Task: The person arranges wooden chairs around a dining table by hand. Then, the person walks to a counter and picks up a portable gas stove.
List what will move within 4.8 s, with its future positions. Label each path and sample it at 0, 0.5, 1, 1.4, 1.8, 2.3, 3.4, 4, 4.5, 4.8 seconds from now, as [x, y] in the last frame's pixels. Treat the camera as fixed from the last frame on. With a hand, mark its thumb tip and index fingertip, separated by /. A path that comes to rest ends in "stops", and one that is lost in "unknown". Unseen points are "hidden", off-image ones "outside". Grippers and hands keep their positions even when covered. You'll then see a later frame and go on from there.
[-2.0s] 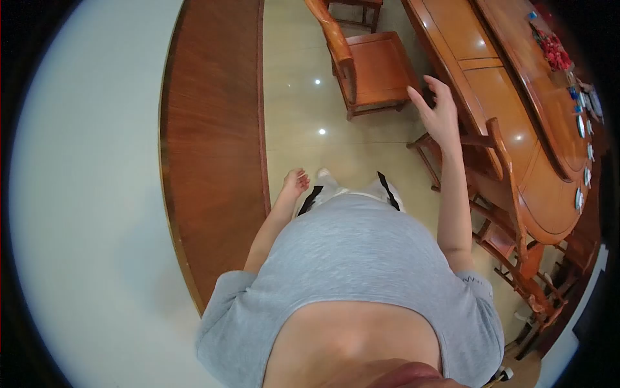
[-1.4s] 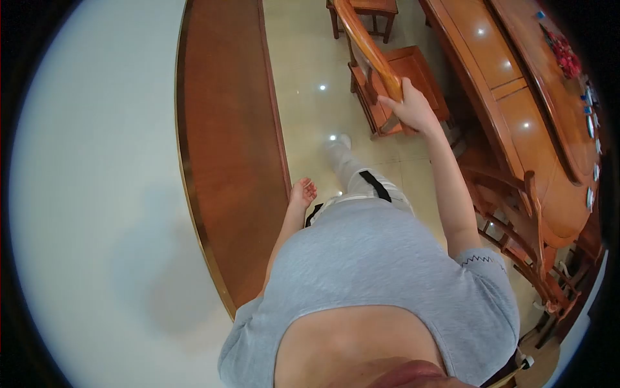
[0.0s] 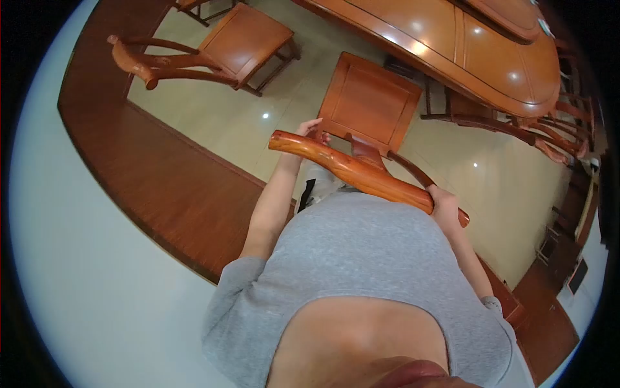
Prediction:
left hand: [317, 118]/[322, 128] [320, 121]/[325, 124] [320, 121]/[325, 124] [320, 122]/[326, 124] [324, 122]/[324, 126] [321, 123]/[324, 128] [321, 117]/[320, 121] [324, 117]/[321, 120] [327, 112]/[322, 115] [329, 106]/[324, 109]

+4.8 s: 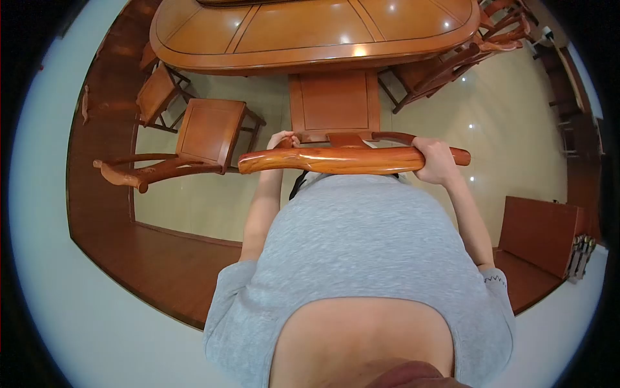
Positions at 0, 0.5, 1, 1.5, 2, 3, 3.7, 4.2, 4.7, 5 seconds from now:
left hand: [293, 132]/[290, 136] [292, 129]/[291, 134] [292, 134]/[292, 139] [291, 134]/[289, 137] [288, 133]/[288, 136] [291, 130]/[289, 134] [288, 203]/[292, 205] [322, 200]/[334, 181] outside/[355, 360] outside
right hand: [417, 162]/[418, 151] [413, 152]/[412, 141] [414, 146]/[412, 135] [410, 136]/[408, 126] [407, 131]/[405, 119] [403, 128]/[403, 117] [404, 128]/[403, 117] [403, 125]/[401, 114] stops

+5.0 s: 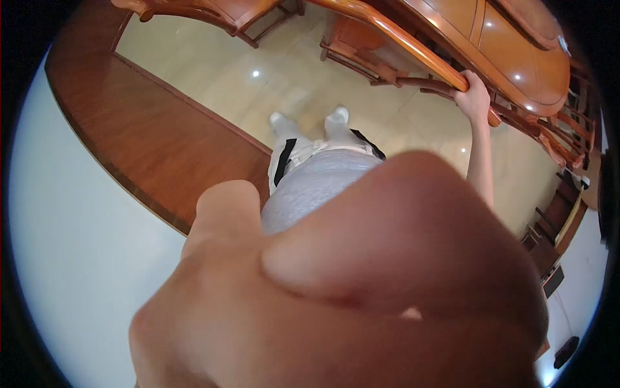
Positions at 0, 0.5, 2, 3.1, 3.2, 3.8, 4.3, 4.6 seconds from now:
wooden dining chair: [373, 47] [376, 47] [360, 27] stops
wooden dining chair: [237, 13] [237, 13] [237, 13] outside outside outside outside outside
left hand: outside/[370, 290] [41, 287]/[40, 229] unknown
right hand: [453, 88]/[458, 76] [435, 70]/[443, 54] outside [167, 5]/outside outside outside outside outside

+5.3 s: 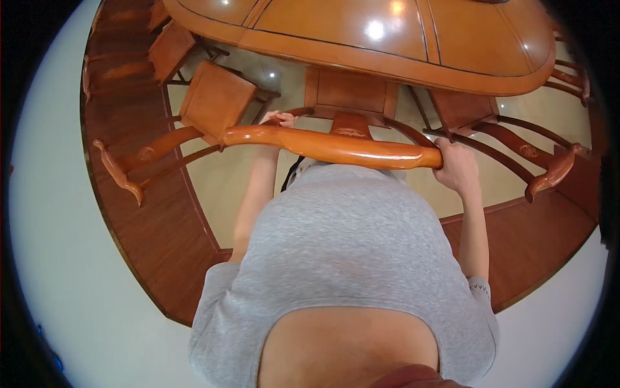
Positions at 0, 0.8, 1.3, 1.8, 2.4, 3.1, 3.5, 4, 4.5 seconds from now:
wooden dining chair: [351, 104] [344, 101] [327, 105] [330, 99] [338, 88] stops
wooden dining chair: [208, 112] [208, 112] [208, 112] [208, 112] [208, 112] [217, 114] [226, 113] [221, 111] [219, 104]
left hand: [274, 109]/[280, 115] [273, 123]/[283, 126] [226, 207]/[232, 206] [217, 220]/[217, 217] [164, 198]/[165, 195] [138, 158]/[141, 159] [130, 131]/[141, 130] [141, 109]/[142, 116] [138, 94]/[139, 98]
right hand: [442, 163]/[442, 150] [420, 165]/[425, 141] [293, 173]/[284, 146] [237, 132]/[254, 110] [139, 203]/[141, 185] [154, 185]/[153, 180] [155, 185]/[153, 179] [143, 172]/[142, 166] [133, 153]/[134, 145]

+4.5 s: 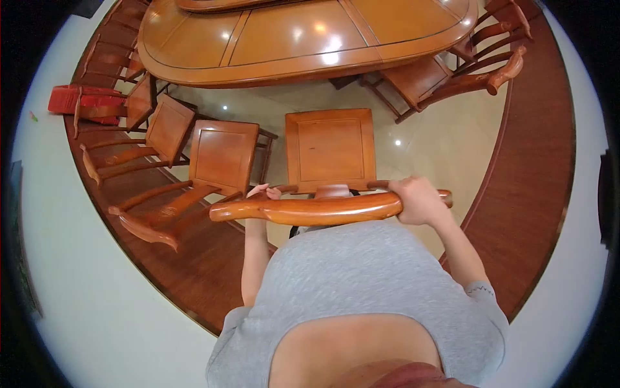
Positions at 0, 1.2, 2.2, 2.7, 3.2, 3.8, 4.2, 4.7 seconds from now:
wooden dining chair: [330, 166] [326, 125] [326, 122] [325, 123] [325, 110] [322, 105] [323, 109] [322, 115]
left hand: [265, 184]/[271, 188] [262, 140]/[263, 151] [260, 116]/[263, 119] [262, 117]/[260, 120] [253, 120]/[259, 119] [260, 227]/[263, 229] [258, 244]/[262, 244] [163, 246]/[170, 237]
right hand: [399, 208]/[396, 196] [392, 161]/[388, 151] [378, 121]/[373, 109] [375, 120]/[369, 107] [373, 118]/[370, 108] [372, 118]/[366, 106] [374, 120]/[367, 106] [295, 154]/[298, 131]

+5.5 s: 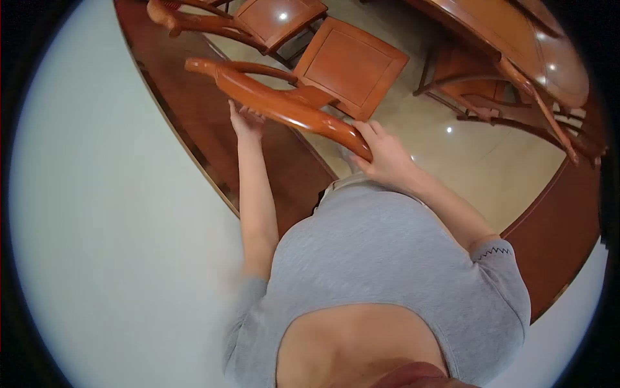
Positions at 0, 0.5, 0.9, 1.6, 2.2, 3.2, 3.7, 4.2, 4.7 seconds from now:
wooden dining chair: [337, 80] [335, 80] [337, 79] [337, 76] [348, 66] [350, 66] [346, 65] [345, 69] [335, 79]
left hand: [231, 100]/[249, 94] [236, 61]/[253, 60] [256, 58]/[265, 62] [257, 52]/[257, 56] [266, 42]/[268, 48] [265, 37]/[268, 44] [262, 39]/[264, 45] [255, 55]/[262, 59] [236, 95]/[256, 99]
right hand: [356, 155]/[355, 124] [349, 144]/[365, 123] [345, 140]/[371, 137] [368, 146]/[374, 141] [348, 147]/[355, 142] [332, 164]/[340, 158] [339, 154]/[346, 147] [325, 173]/[330, 168] [306, 195]/[312, 191]

